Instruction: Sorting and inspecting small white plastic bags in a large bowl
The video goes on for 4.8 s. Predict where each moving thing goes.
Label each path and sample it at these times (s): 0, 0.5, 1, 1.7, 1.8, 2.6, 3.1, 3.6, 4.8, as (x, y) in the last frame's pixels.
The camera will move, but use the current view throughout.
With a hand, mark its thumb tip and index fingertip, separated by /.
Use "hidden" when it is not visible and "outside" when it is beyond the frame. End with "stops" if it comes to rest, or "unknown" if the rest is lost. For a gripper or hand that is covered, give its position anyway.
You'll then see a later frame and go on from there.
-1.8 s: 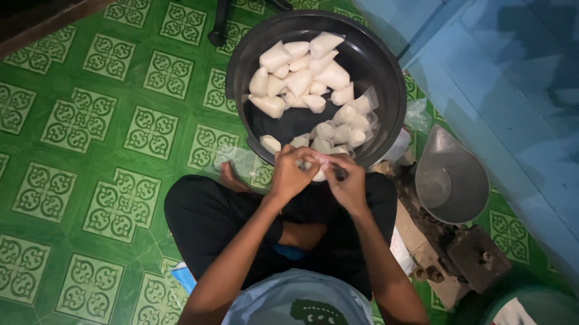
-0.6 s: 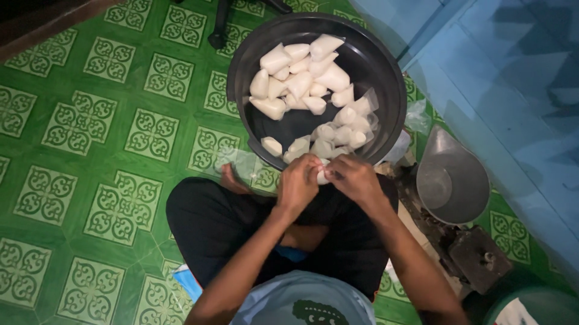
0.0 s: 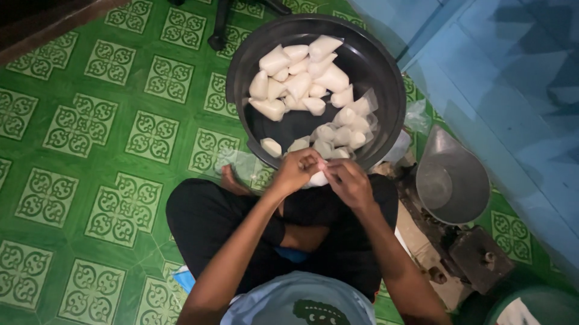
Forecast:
left hand: (319, 165)/(322, 161) (323, 161)/(321, 163) (313, 161)/(312, 165) (317, 176)/(315, 165) (316, 175)/(317, 166) (321, 173)/(322, 173) (322, 174)/(318, 182) (316, 175)/(318, 184) (323, 165)/(319, 166)
right hand: (325, 170)/(327, 171) (327, 164)/(329, 164) (330, 170)/(332, 172) (331, 171)/(325, 169) (330, 173)/(325, 169) (330, 173)/(330, 175) (337, 171)/(334, 172) (340, 162)/(339, 167) (336, 160)/(335, 166)

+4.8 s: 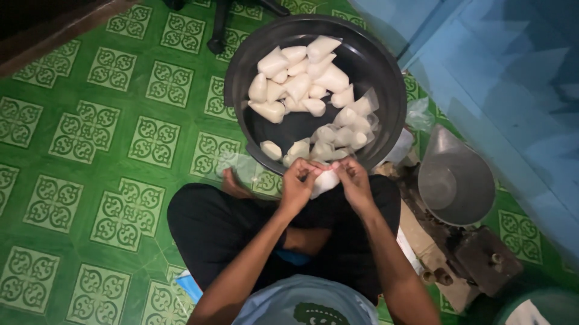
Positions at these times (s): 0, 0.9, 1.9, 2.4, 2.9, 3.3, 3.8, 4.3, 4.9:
left hand: (321, 168)/(316, 169) (324, 177)/(324, 172) (323, 175)/(311, 160) (321, 174)/(312, 156) (320, 178)/(316, 167) (327, 178)/(333, 176) (329, 180)/(325, 172) (331, 176)/(326, 170) (319, 172)/(318, 169)
right hand: (335, 163)/(334, 168) (329, 171)/(334, 161) (328, 171)/(330, 166) (329, 168)/(327, 170) (329, 179)/(330, 181) (328, 187)/(333, 185) (329, 183)/(333, 183) (332, 178)/(336, 176) (340, 183)/(340, 185)

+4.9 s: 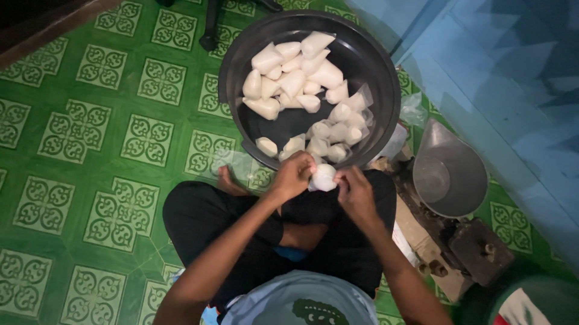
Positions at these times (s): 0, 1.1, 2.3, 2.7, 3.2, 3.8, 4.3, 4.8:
small white filled plastic bag: (324, 178) (340, 199) (324, 168) (306, 102) (287, 40) (280, 39) stops
left hand: (315, 167)/(314, 165) (348, 213)/(318, 172) (250, 194)/(241, 184) (210, 183)/(197, 177) (210, 176)/(198, 174) stops
right hand: (336, 178)/(336, 180) (369, 195)/(329, 173) (339, 178)/(329, 174) (316, 110)/(311, 112) (288, 39)/(289, 52) (285, 56)/(285, 60) (303, 143)/(297, 128) (303, 154)/(298, 146)

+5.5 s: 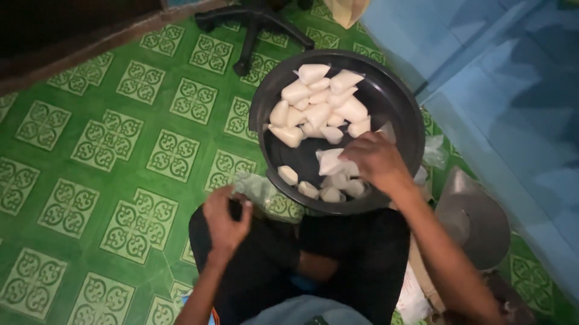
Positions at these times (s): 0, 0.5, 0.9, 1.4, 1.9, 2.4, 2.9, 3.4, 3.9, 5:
small white filled plastic bag: (333, 162) (369, 246) (372, 247) (359, 238) (352, 241) (354, 241) (351, 248) (351, 243) (353, 240) (359, 273)
left hand: (250, 204)/(236, 189) (382, 288)/(382, 203) (383, 275)/(372, 222) (380, 269)/(362, 226) (372, 280)/(369, 223) (367, 269)/(362, 227) (364, 276)/(365, 242) (364, 261)/(359, 238) (362, 259)/(349, 245) (371, 286)/(353, 277)
right hand: (349, 159)/(342, 161) (411, 248)/(387, 237) (418, 233)/(400, 247) (373, 269)/(376, 211) (342, 253)/(343, 229) (403, 266)/(387, 233) (389, 266)/(381, 263) (389, 258)/(378, 252) (353, 257)/(381, 194) (366, 268)/(407, 273)

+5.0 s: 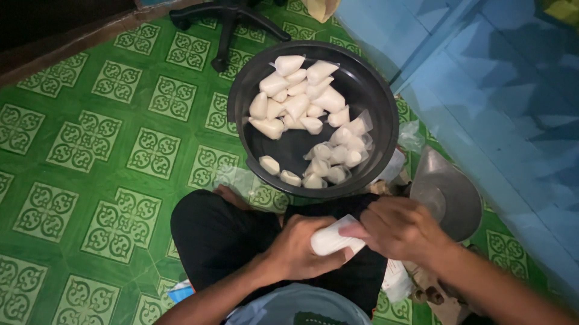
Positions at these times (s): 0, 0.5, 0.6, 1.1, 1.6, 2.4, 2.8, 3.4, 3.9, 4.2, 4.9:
small white filled plastic bag: (335, 238) (343, 234) (345, 228) (334, 196) (329, 194) (321, 208) (322, 206) (321, 208) (322, 214) (323, 226) (330, 225)
left hand: (348, 251)/(331, 245) (351, 249)/(345, 239) (357, 239)/(348, 229) (349, 206)/(338, 185) (346, 228)/(323, 175) (343, 226)/(337, 204) (342, 225)/(337, 202) (336, 215)/(327, 211) (338, 222)/(317, 224) (339, 235)/(325, 234) (347, 239)/(332, 230)
right hand: (340, 232)/(379, 233) (357, 229)/(398, 228) (357, 214)/(391, 215) (353, 225)/(336, 199) (336, 205)/(320, 196) (341, 179)/(329, 184) (336, 217)/(339, 171) (343, 187)/(333, 184) (319, 193)/(344, 203) (320, 211)/(352, 214) (339, 220)/(366, 211)

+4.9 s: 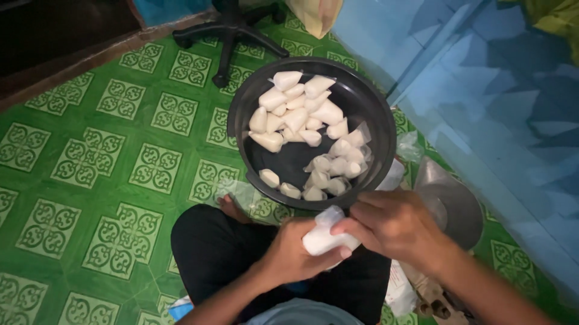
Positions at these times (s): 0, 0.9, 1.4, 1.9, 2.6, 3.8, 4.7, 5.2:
small white filled plastic bag: (328, 237) (330, 201) (323, 195) (321, 196) (325, 202) (324, 208) (323, 210) (326, 204)
left hand: (346, 251)/(332, 242) (328, 205)/(329, 180) (319, 191)/(319, 184) (318, 196)/(316, 183) (326, 196)/(322, 185) (321, 204)/(314, 201) (322, 194)/(317, 196) (326, 194)/(320, 197)
right hand: (337, 232)/(364, 222) (336, 192)/(334, 191) (333, 189)/(333, 186) (329, 188)/(330, 186) (333, 190)/(334, 190) (334, 200)/(332, 197) (329, 213)/(333, 198) (326, 190)/(338, 197)

